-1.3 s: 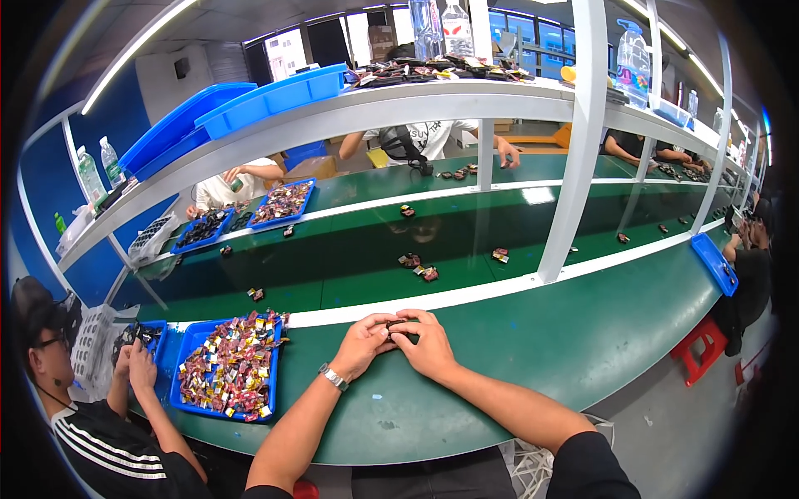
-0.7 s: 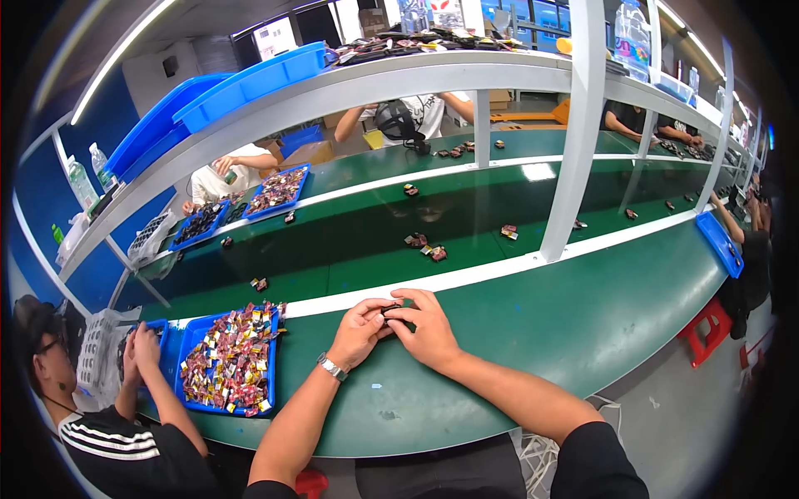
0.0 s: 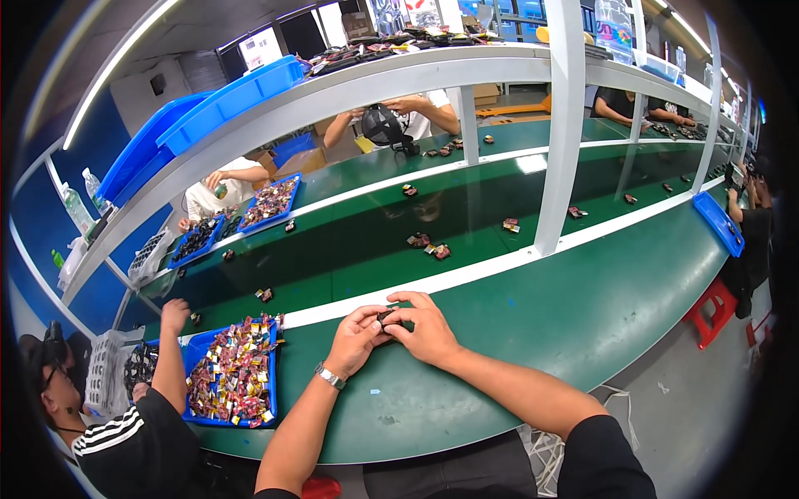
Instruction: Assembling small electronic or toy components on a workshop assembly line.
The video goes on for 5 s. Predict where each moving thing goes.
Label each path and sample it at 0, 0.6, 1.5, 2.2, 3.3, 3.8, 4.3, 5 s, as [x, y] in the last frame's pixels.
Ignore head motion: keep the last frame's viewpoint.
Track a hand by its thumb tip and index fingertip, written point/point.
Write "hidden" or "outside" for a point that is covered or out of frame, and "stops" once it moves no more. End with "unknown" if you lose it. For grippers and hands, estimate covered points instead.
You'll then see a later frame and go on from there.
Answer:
small black housing with red circuit board: [386, 318] [387, 320] [387, 321] [382, 321] [381, 320] [380, 322] [404, 263] [419, 263]
small red and black circuit assembly with battery: [418, 241] [418, 241] [418, 241] [418, 241] [418, 241] [418, 241] [418, 241] [484, 222]
left hand: [378, 322]/[384, 309] [382, 323]/[388, 310] [381, 323]/[386, 311] [380, 319]/[386, 307] [381, 316]/[385, 305] [382, 318]/[386, 304] [376, 311]/[377, 295] [387, 319]/[394, 308]
right hand: [392, 328]/[389, 321] [392, 329]/[390, 323] [392, 330]/[386, 321] [394, 325]/[391, 317] [390, 333]/[387, 312] [389, 334]/[384, 314] [403, 271]/[406, 257] [486, 226]/[498, 215]

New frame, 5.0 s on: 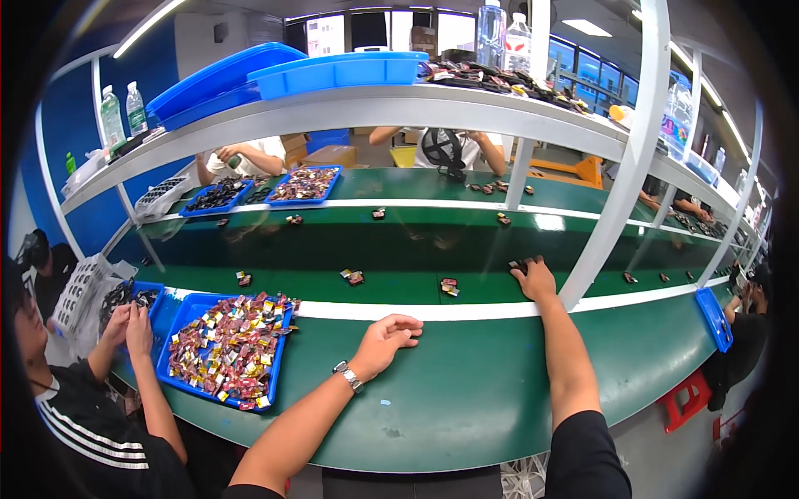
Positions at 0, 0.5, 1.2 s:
small red and black circuit assembly with battery: [516, 266] [407, 356] [349, 392]
left hand: [408, 333]/[417, 324] [404, 329]/[411, 318] [381, 321]/[388, 313]
right hand: [512, 270]/[525, 262] [411, 368]/[415, 341] [404, 438]/[397, 434]

